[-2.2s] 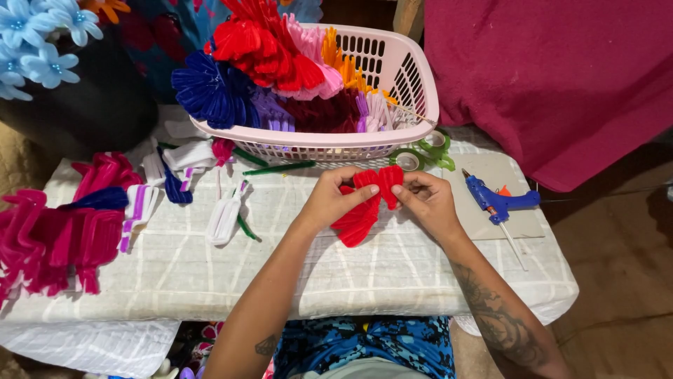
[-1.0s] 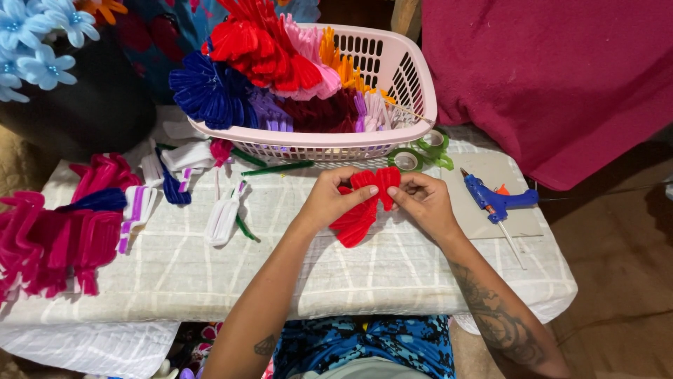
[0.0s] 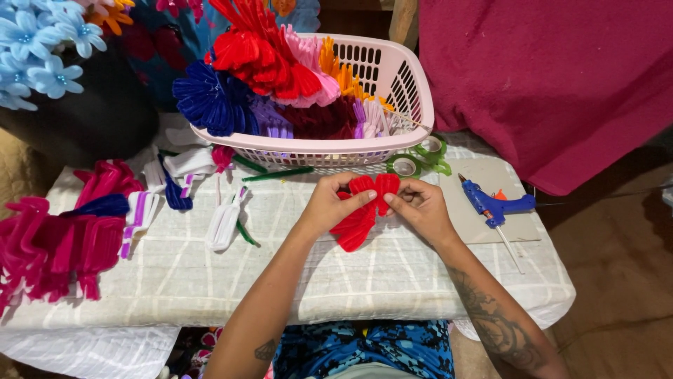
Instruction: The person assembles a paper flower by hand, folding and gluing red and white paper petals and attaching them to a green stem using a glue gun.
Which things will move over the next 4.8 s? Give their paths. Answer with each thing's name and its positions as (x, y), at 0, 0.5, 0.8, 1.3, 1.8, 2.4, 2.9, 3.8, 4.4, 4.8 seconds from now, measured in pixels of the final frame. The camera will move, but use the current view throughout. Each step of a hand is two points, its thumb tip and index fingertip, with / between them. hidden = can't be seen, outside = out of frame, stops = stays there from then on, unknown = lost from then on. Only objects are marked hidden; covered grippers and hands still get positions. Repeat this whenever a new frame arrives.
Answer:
left hand: (379, 198)/(375, 189) (379, 197)/(374, 189) (378, 196)/(372, 189) (378, 194)/(370, 188) (377, 194)/(371, 186) (355, 171)/(365, 177) (372, 186)/(371, 180) (373, 194)/(370, 190) (370, 190)/(365, 190) (368, 187)/(367, 188)

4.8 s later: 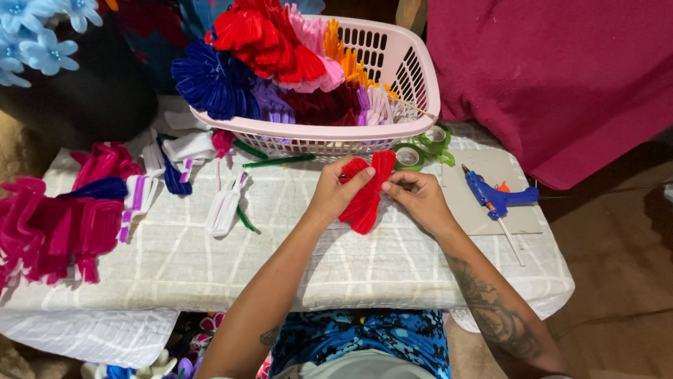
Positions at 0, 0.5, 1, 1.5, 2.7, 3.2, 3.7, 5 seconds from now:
red pipe-cleaner flower: (367, 188) (373, 181) (376, 174) stops
left hand: (372, 173)/(370, 173) (378, 180)/(370, 160) (381, 179)/(371, 162) (381, 178)/(370, 166) (381, 183)/(370, 170) (377, 179)/(370, 168) (373, 177)/(369, 167) (378, 183)/(365, 166)
right hand: (382, 183)/(384, 185) (390, 179)/(392, 181) (392, 175)/(393, 175) (388, 179)/(390, 179) stops

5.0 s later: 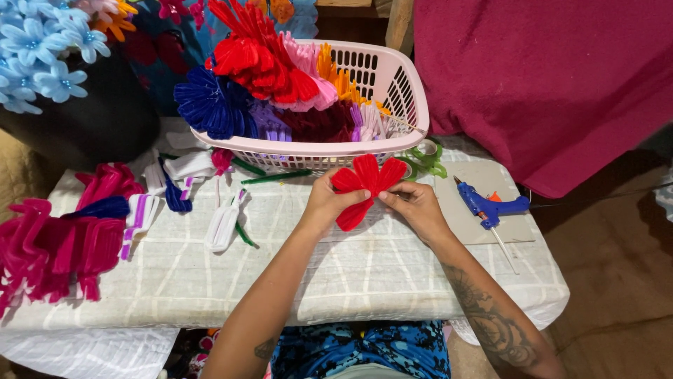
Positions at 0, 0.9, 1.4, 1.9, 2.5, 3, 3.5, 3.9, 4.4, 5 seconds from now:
red pipe-cleaner flower: (366, 187) (365, 189) (365, 189) (365, 190) (372, 203) (370, 196) (366, 204) (365, 204) stops
left hand: (371, 196)/(359, 180) (372, 198)/(361, 186) (373, 199)/(361, 186) (372, 200)/(362, 187) (380, 206)/(371, 184) (378, 197)/(366, 181) (373, 199)/(370, 188) (367, 199)/(366, 189) stops
right hand: (378, 195)/(380, 192) (377, 195)/(380, 195) (376, 195)/(378, 195) (376, 196)/(379, 195) (382, 189)/(384, 185) (384, 189)/(387, 172) (383, 199)/(379, 186) (383, 202)/(382, 204) (377, 206)/(378, 204) (378, 202)/(374, 202)

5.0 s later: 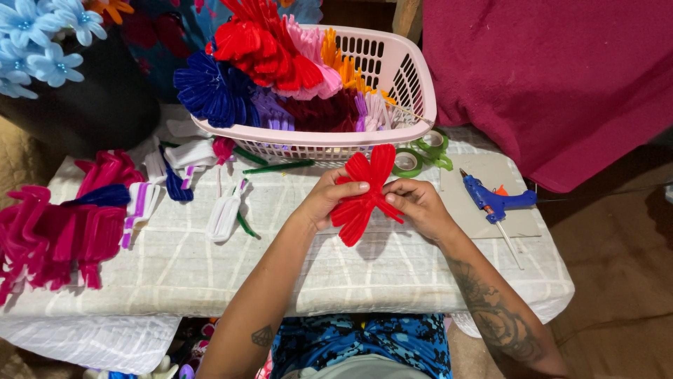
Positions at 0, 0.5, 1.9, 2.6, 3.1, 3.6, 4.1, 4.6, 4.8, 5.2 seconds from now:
red pipe-cleaner flower: (366, 195) (370, 197) (383, 191) (372, 195) (371, 195) (372, 194) stops
left hand: (369, 187)/(370, 176) (377, 194)/(375, 182) (383, 207)/(385, 180) (376, 191)/(375, 176) (386, 195)/(377, 178) (385, 194)/(376, 179) (384, 189)/(376, 180) (379, 179)/(374, 174) stops
right hand: (384, 194)/(380, 194) (387, 208)/(388, 197) (397, 196)/(402, 191) (384, 202)/(390, 195) (383, 190)/(386, 181) (383, 188)/(388, 182) (384, 188)/(387, 181) (388, 185)/(394, 168) (384, 185)/(385, 171) (383, 185)/(381, 182)

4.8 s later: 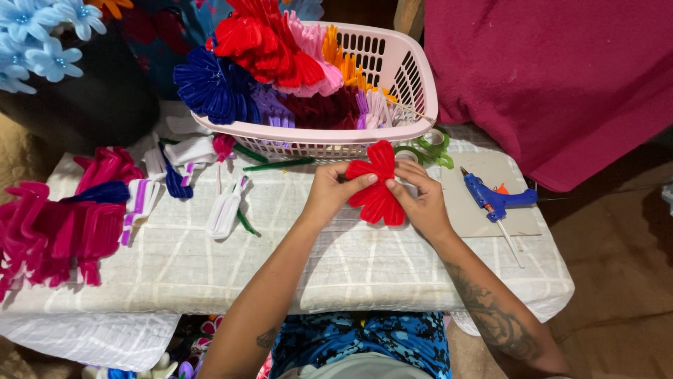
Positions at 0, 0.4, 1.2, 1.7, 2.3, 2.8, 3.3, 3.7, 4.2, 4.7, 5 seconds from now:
red pipe-cleaner flower: (377, 185) (375, 188) (372, 194) (371, 199) (368, 202) (370, 200) (372, 197) (366, 195) (382, 176) (390, 169) (383, 161)
left hand: (382, 177)/(375, 172) (379, 178)/(373, 175) (378, 194)/(373, 181) (379, 198)/(373, 189) (371, 198)/(366, 190) (363, 182)/(361, 179) (374, 179)/(373, 174) (370, 164)/(368, 158) (373, 182)/(368, 153) (382, 191)/(378, 170) (365, 165)/(359, 155)
right hand: (385, 182)/(385, 168) (384, 182)/(381, 179) (381, 186)/(382, 192) (377, 192)/(380, 192) (373, 198)/(377, 195) (377, 195)/(380, 193) (380, 190)/(380, 192) (377, 196)/(378, 192) (393, 181)/(393, 174) (398, 174)/(398, 164) (396, 173)/(399, 163)

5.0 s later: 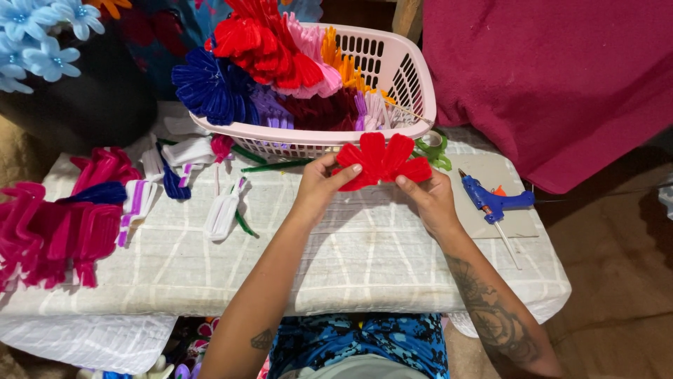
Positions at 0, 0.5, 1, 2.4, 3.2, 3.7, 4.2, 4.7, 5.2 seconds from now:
red pipe-cleaner flower: (383, 163) (379, 166) (381, 179) (381, 201) (376, 192) (375, 188) (396, 179) (395, 175) (394, 182)
left hand: (365, 168)/(359, 157) (364, 159)/(363, 157) (370, 186)/(365, 172) (388, 200)/(384, 186) (383, 193)/(377, 177) (376, 182)/(366, 161) (380, 178)/(375, 168) (385, 180)/(384, 171) (385, 194)/(390, 173)
right hand: (396, 175)/(399, 166) (393, 173)/(398, 162) (415, 162)/(407, 147) (386, 188)/(387, 183) (389, 183)/(391, 187) (404, 178)/(397, 164) (414, 166)/(424, 150) (402, 171)/(405, 160) (394, 192)/(399, 178)

